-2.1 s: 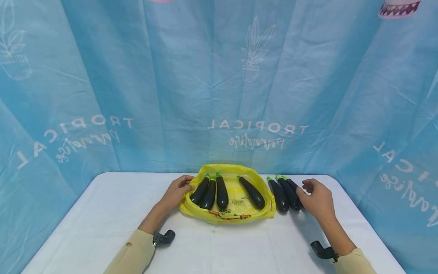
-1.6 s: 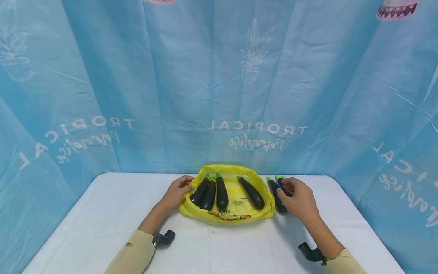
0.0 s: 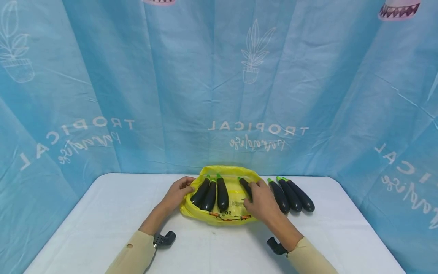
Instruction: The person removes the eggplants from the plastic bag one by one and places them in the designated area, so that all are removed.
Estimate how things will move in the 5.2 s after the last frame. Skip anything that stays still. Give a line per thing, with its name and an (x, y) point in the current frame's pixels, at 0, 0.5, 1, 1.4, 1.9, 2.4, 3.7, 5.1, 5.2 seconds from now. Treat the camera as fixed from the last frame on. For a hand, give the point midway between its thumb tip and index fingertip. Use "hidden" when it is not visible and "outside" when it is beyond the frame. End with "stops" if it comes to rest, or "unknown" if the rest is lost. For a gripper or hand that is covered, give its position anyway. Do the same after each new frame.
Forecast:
dark purple eggplant with green stem: (249, 192) (247, 192) (247, 192) (246, 192) (246, 190) (252, 188) (283, 184) (308, 183) (308, 184)
right hand: (242, 191) (242, 194) (243, 194) (243, 193) (244, 192) (251, 191) (283, 189) (310, 185) (310, 186)

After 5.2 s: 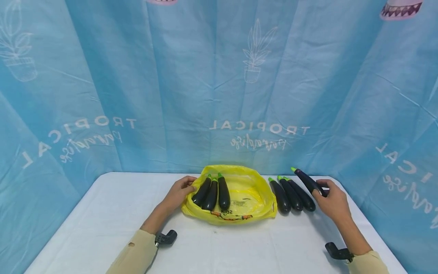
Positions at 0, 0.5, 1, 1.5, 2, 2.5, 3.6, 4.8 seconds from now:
dark purple eggplant with green stem: (310, 183) (310, 189) (310, 190) (310, 191) (313, 194) stops
right hand: (311, 186) (312, 190) (313, 192) (311, 190) (303, 184) (284, 184) (248, 188) (227, 189)

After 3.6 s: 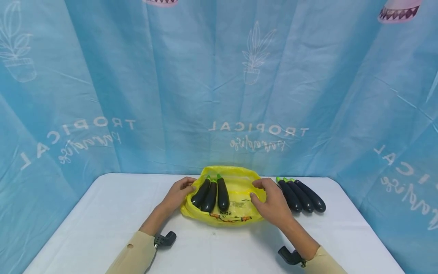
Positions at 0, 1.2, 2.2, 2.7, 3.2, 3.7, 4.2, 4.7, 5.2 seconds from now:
dark purple eggplant with green stem: (222, 194) (222, 194) (222, 194) (222, 195) (224, 195) (227, 193) (231, 193) (240, 197) (251, 196)
right hand: (247, 189) (226, 190) (218, 190) (218, 191) (220, 193) (222, 193) (227, 193) (238, 196) (249, 196)

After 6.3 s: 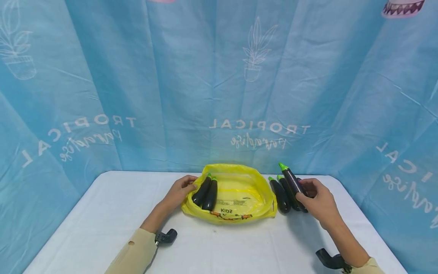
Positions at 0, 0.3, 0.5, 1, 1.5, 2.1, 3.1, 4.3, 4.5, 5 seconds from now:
dark purple eggplant with green stem: (295, 187) (301, 184) (306, 183) (315, 181) (321, 184) (323, 190) (321, 192) (324, 195) stops
right hand: (293, 188) (300, 185) (304, 183) (313, 181) (319, 183) (323, 190) (319, 188) (277, 186) (270, 187) (254, 191)

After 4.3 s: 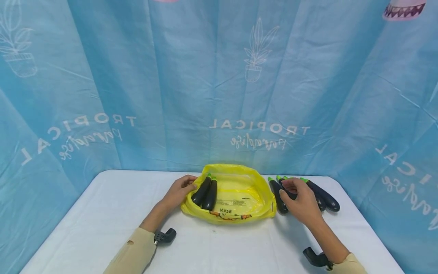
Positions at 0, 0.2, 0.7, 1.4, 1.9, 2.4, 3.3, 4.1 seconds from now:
right hand: (276, 186) (269, 188) (254, 191) (232, 194) (222, 193) (212, 191) (207, 191) (211, 190)

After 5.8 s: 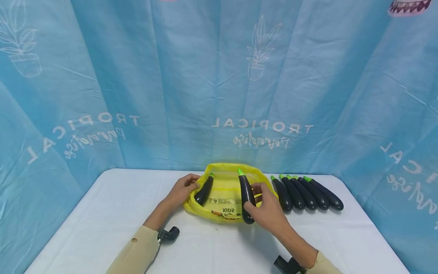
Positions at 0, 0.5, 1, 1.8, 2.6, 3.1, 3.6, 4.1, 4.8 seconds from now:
dark purple eggplant with green stem: (247, 197) (257, 201) (268, 208) (282, 220) (294, 241) (296, 242) (297, 243) (299, 249) (299, 249)
right hand: (244, 194) (254, 198) (265, 204) (278, 215) (289, 235) (292, 237) (291, 235) (289, 225) (258, 206)

